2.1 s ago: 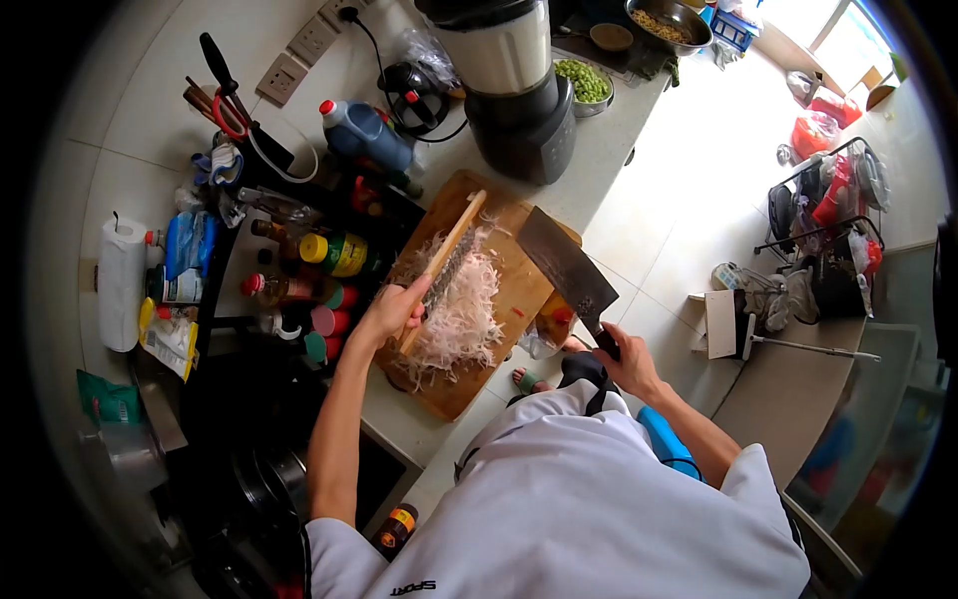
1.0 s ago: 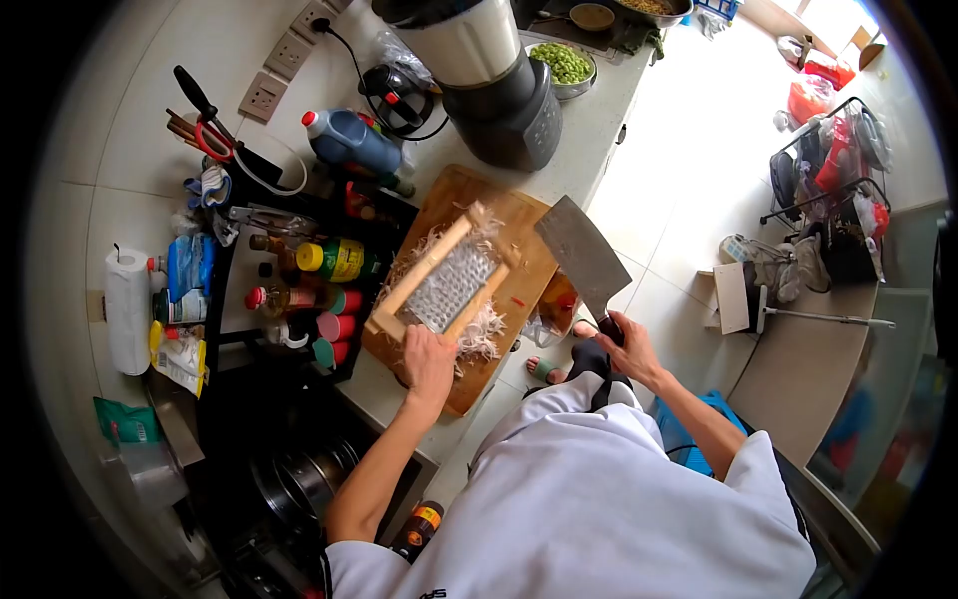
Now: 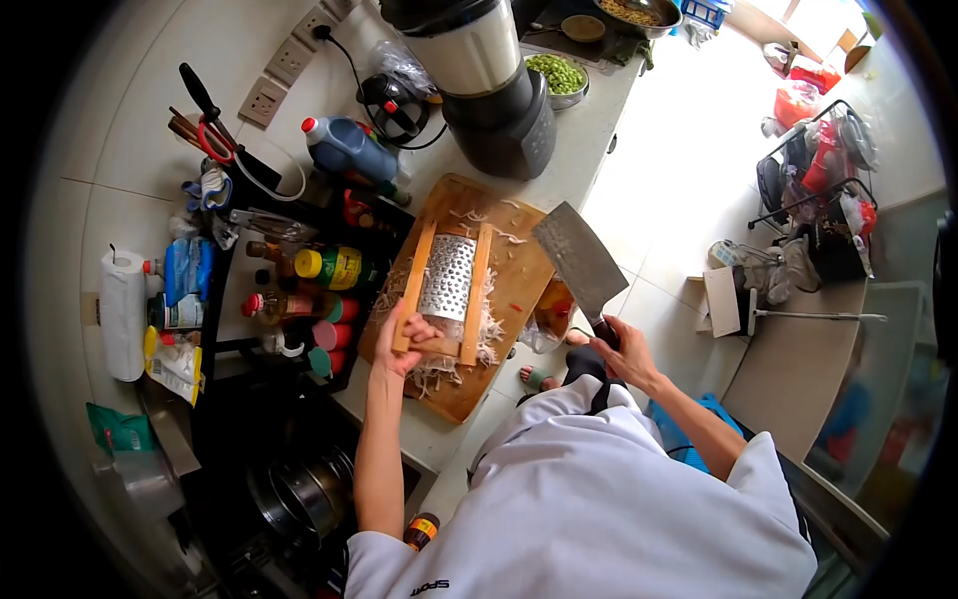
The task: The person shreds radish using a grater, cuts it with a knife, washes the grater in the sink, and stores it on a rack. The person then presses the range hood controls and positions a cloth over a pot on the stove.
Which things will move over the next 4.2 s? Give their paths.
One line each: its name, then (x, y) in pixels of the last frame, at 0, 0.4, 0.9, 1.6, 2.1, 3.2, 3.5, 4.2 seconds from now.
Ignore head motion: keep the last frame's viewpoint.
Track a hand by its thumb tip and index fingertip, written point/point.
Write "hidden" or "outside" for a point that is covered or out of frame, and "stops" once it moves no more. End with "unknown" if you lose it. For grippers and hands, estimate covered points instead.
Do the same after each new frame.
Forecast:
wooden-framed metal grater: (448, 282) (441, 288) (392, 321) (365, 411) (389, 410) (671, 90) (616, 34) outside
cleaver with dark handle: (582, 265) (578, 261) (527, 248) (481, 270) (468, 250) (511, 191) (511, 191) hidden
left hand: (394, 298)/(400, 325) (394, 307)/(402, 328) (353, 361)/(365, 391) (341, 464)/(364, 489) (364, 461)/(383, 487) (637, 110)/(649, 146) (593, 48)/(608, 72) (564, 4)/(582, 13)
right hand: (595, 339)/(599, 330) (587, 338)/(597, 326) (568, 301)/(573, 297) (511, 301)/(519, 296) (518, 289)/(526, 276) unknown

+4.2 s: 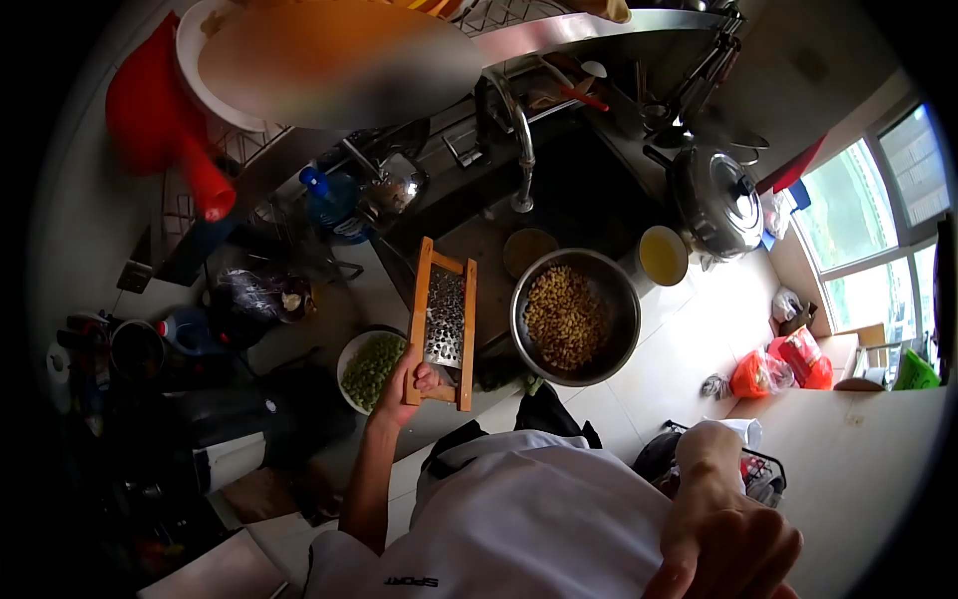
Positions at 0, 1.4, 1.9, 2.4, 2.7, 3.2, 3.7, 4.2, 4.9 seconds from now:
wooden-framed metal grater: (445, 320) (506, 223) (501, 233) (488, 241) (497, 230) (515, 230) (516, 233) (508, 199) (525, 239)
left hand: (409, 345)/(416, 377) (500, 253)/(503, 258) (484, 261)/(484, 267) (471, 267)/(473, 275) (469, 255)/(483, 259) (495, 258)/(515, 266) (527, 321)/(527, 297) (532, 311)/(528, 297) (496, 258)/(491, 251)
right hand: outside (515, 230)/(499, 207) (523, 202)/(510, 179) (518, 218)/(507, 188) (533, 232)/(532, 234) (533, 212)/(530, 217) (551, 220)/(541, 220) (538, 197)/(530, 190) (552, 202)/(545, 199)

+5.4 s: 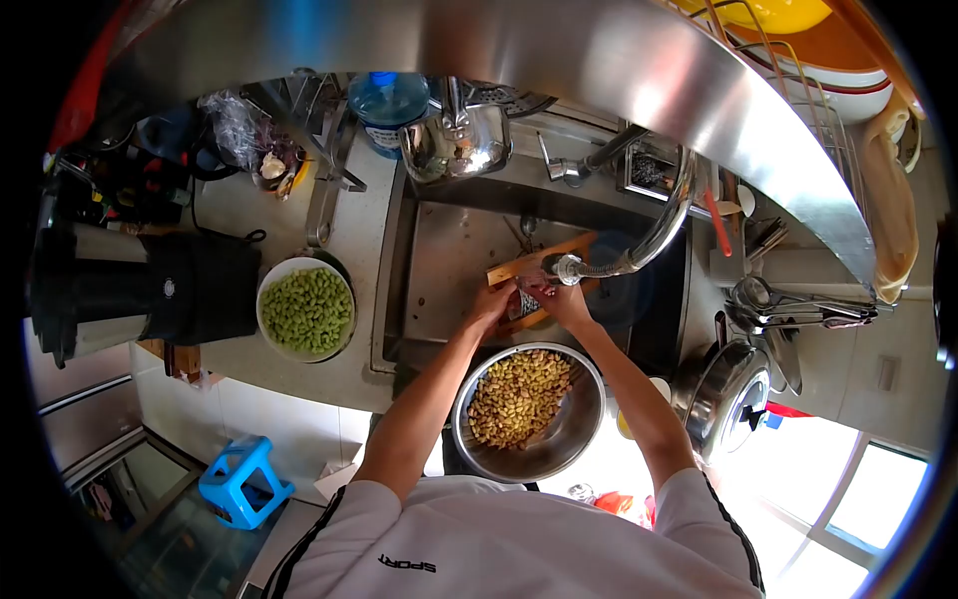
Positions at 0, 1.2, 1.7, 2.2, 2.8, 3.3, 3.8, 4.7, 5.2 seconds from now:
wooden-framed metal grater: (539, 280) (539, 286) (485, 288) (502, 280) (508, 263) (512, 264) (507, 270) (497, 284) (547, 280)
left hand: (515, 278)/(518, 277) (517, 287)/(522, 276) (439, 296)/(441, 284) (456, 289)/(459, 284) (469, 283)/(471, 271) (474, 285)/(476, 274) (466, 289)/(469, 276) (441, 285)/(442, 273) (551, 280)/(558, 271)
right hand: (529, 290)/(533, 276) (572, 281)/(575, 263) (565, 285)/(568, 273) (547, 283)/(555, 268) (531, 286)/(534, 283) (534, 283)/(539, 278) (567, 283)/(576, 252) (583, 289)/(594, 256) (555, 301)/(565, 266)

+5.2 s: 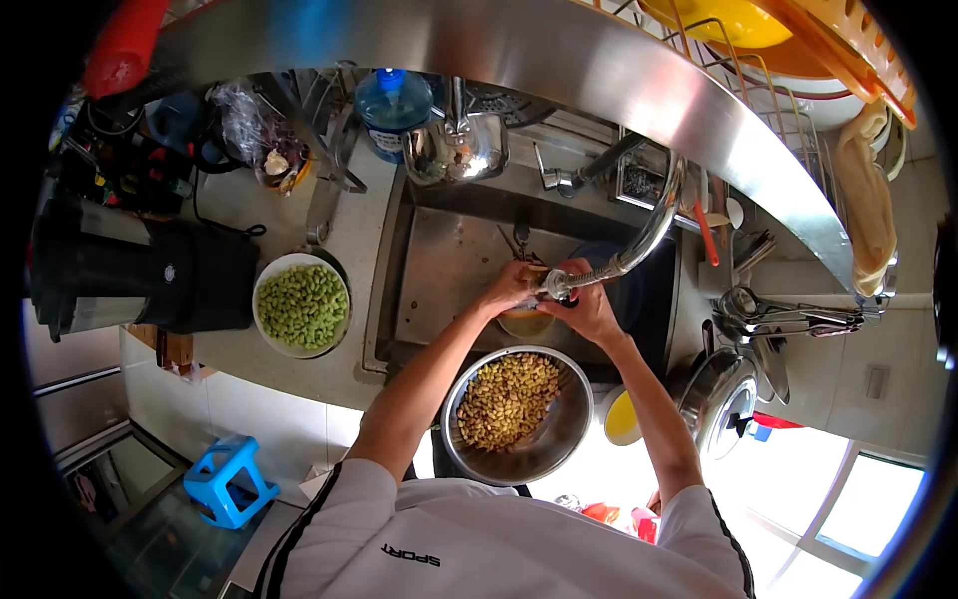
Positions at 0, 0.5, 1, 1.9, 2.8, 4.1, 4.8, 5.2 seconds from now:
wooden-framed metal grater: (539, 285) (497, 273) (464, 290) (427, 306) (418, 296) (405, 367) (410, 304) (367, 359)
left hand: (543, 285)/(549, 277) (452, 269)/(459, 258) (412, 292)/(413, 282) (386, 317)/(385, 298) (372, 280)/(380, 264) (361, 335)/(358, 321) (350, 292)/(350, 272) (359, 330)/(365, 322)
right hand: (546, 304)/(556, 271) (566, 298)/(574, 279) (568, 277)/(563, 269) (577, 221)/(563, 198) (538, 480)/(548, 461) (618, 569)/(602, 559) (613, 532)/(597, 516) (545, 511)/(532, 494)

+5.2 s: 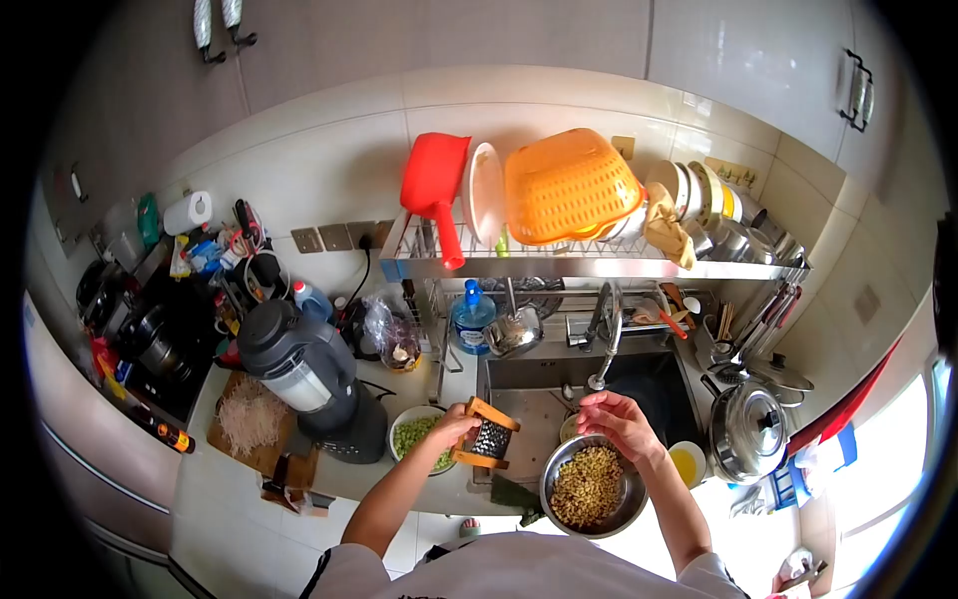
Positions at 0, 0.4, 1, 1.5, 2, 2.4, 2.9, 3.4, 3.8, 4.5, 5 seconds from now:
wooden-framed metal grater: (488, 434) (478, 406) (300, 178) (327, 144) (462, 139) (469, 140) (470, 124) stops
left hand: (480, 421)/(484, 417) (466, 394)/(474, 383) (218, 210)/(218, 178) (279, 151)/(276, 134) (406, 138)/(407, 134) (412, 145)/(411, 147) (370, 136)/(368, 131) (545, 452)/(551, 434) (427, 510)/(446, 493) (197, 502)/(209, 494) (233, 470)/(238, 466)
right hand: (593, 410)/(584, 404) (498, 414)/(505, 364) (539, 401)/(547, 372) (561, 424)/(566, 405) (560, 446)/(566, 426) (560, 451)/(565, 431) (575, 406)/(568, 396) (622, 430)/(615, 423) (541, 465)/(544, 451) (233, 486)/(228, 485) (252, 463)/(254, 463)

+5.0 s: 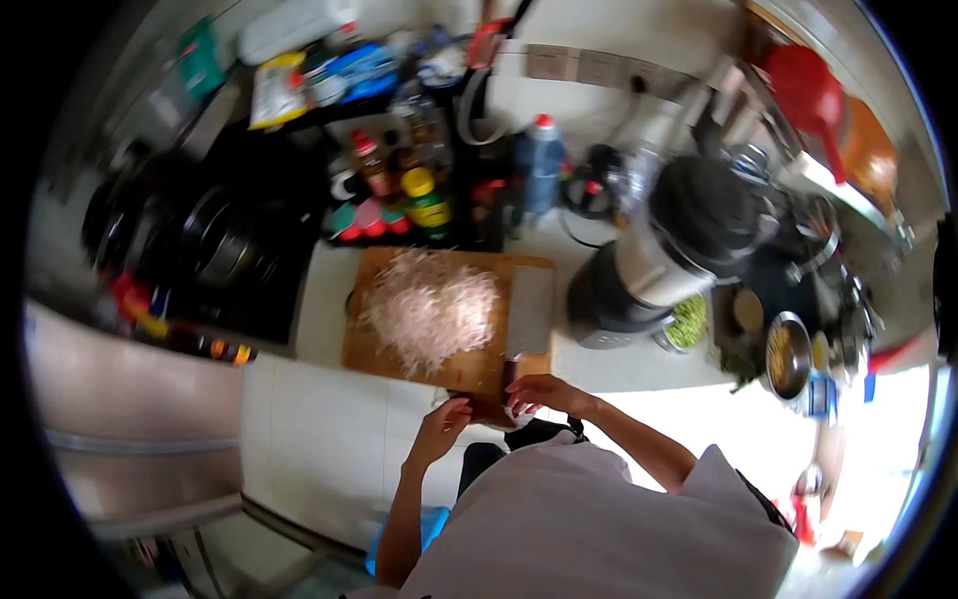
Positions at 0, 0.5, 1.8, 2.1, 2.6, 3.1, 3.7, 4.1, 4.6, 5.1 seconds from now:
yellow cloth: hidden hidden hidden (784, 309) (747, 406) (676, 446) (567, 477) (475, 502) (347, 485) (244, 408)
left hand: (464, 414)/(465, 403) (543, 451)/(550, 440) (756, 410)/(754, 399) (735, 430)/(736, 419) (772, 438)/(763, 402) (697, 456)/(701, 432) (548, 553)/(525, 550) (456, 566)/(445, 559) (301, 477)/(302, 481) (204, 420)/(207, 412)
right hand: (522, 397)/(509, 393) (663, 437)/(655, 421) unknown

